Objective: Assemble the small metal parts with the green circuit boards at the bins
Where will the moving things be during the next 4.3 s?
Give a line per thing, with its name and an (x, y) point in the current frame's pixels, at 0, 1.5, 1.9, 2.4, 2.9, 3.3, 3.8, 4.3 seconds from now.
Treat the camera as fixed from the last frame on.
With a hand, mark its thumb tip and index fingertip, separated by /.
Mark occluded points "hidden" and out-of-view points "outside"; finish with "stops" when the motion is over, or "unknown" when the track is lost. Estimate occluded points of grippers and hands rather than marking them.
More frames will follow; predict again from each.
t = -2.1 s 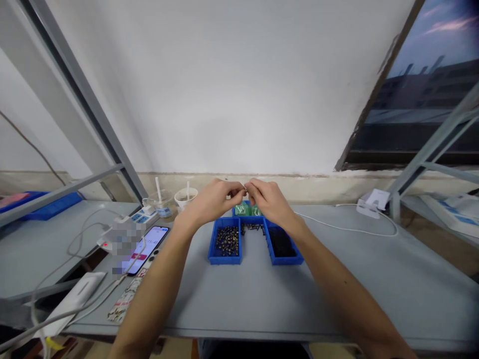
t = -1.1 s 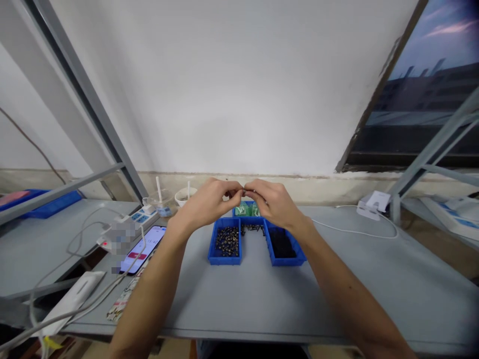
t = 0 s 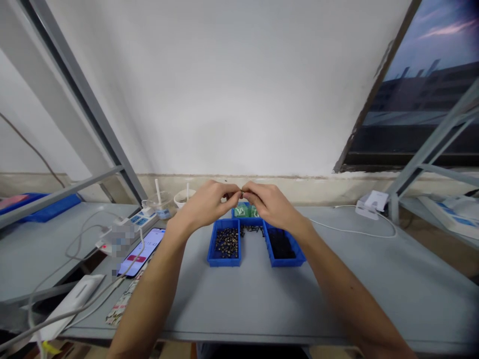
left hand: (240, 194)/(237, 207) (235, 219)/(238, 218) (244, 207)/(247, 203) (250, 206)/(252, 205) (248, 199)/(248, 206) (243, 193)/(244, 199) stops
right hand: (245, 194)/(243, 200) (254, 240)/(251, 244) (254, 219)/(253, 217) (253, 210)/(255, 206) (251, 198)/(252, 197) (249, 192)/(248, 190) (249, 190)/(249, 192) (247, 186)/(254, 201)

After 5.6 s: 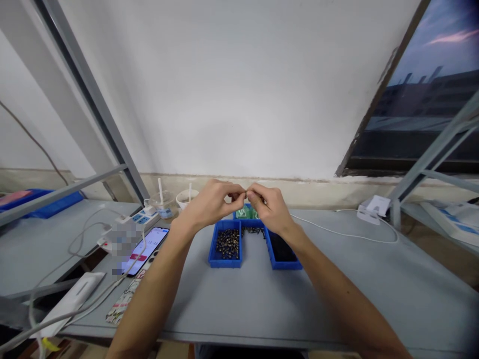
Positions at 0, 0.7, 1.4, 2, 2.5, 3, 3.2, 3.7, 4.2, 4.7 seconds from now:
left hand: (243, 196)/(242, 205) (225, 223)/(222, 228) (234, 222)/(231, 226) (239, 217)/(239, 221) (244, 203)/(242, 214) (243, 198)/(241, 210) (243, 197)/(241, 209) (244, 198)/(241, 210) (243, 197)/(240, 208) (240, 196)/(238, 208)
right hand: (247, 192)/(248, 203) (250, 233)/(246, 238) (254, 239)/(249, 243) (255, 216)/(248, 218) (252, 205)/(247, 204) (249, 198)/(248, 199) (249, 198)/(247, 198) (249, 195)/(249, 201) (249, 190)/(252, 203) (248, 195)/(246, 199)

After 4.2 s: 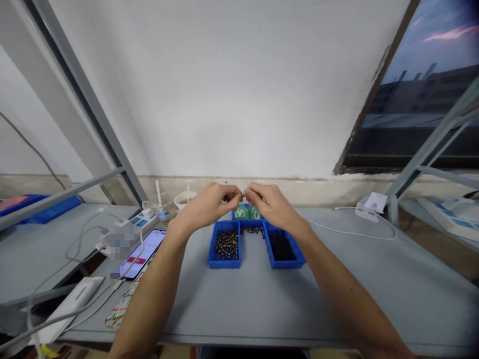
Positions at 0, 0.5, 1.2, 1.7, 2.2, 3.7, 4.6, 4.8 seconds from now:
left hand: (240, 197)/(238, 208) (237, 196)/(235, 208) (243, 197)/(238, 211) (239, 195)/(235, 207) (240, 198)/(235, 211) (229, 219)/(235, 214) (232, 222)/(238, 215) (233, 222)/(238, 215)
right hand: (246, 190)/(250, 203) (245, 195)/(243, 200) (243, 193)/(246, 205) (243, 193)/(243, 200) (241, 194)/(245, 204) (252, 234)/(244, 233) (244, 239)/(244, 237) (244, 239)/(244, 236)

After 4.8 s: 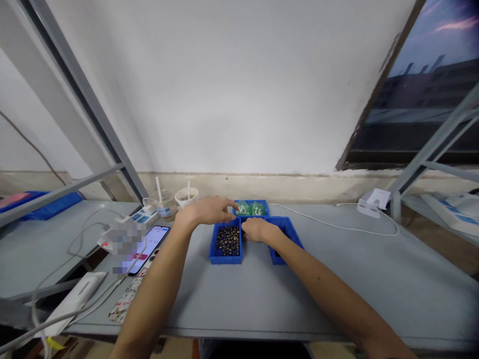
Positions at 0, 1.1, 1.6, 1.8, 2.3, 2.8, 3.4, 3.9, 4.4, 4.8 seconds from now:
left hand: (234, 219)/(239, 212) (235, 219)/(239, 213) (242, 214)/(242, 221) (245, 214)/(244, 223) (244, 202)/(240, 212) (247, 193)/(247, 200) (247, 191)/(248, 199) (248, 192)/(246, 201) stops

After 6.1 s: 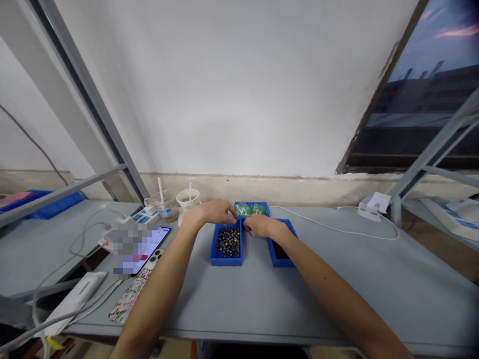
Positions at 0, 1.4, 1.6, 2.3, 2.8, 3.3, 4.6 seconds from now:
left hand: (234, 223)/(237, 220) (237, 223)/(239, 220) (238, 223)/(239, 220) (240, 215)/(239, 220) (239, 207)/(237, 218) (241, 205)/(237, 215) (244, 197)/(239, 209)
right hand: (253, 231)/(249, 234) (250, 237)/(249, 235) (252, 238)/(250, 236) (248, 211)/(250, 214) (245, 206)/(247, 208) (246, 202)/(244, 205) (246, 193)/(247, 201)

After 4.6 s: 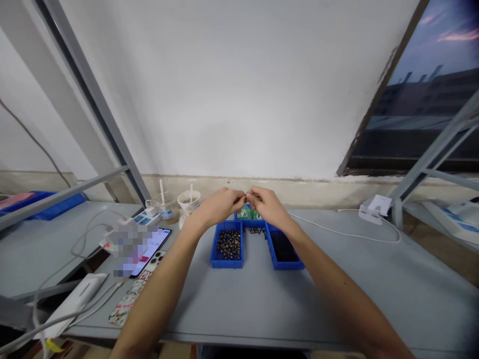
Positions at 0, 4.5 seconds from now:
white charger with cable: (370, 216) (321, 203)
left hand: (246, 199)/(240, 211) (326, 197)/(318, 195)
right hand: (247, 196)/(248, 204) (329, 208)/(327, 210)

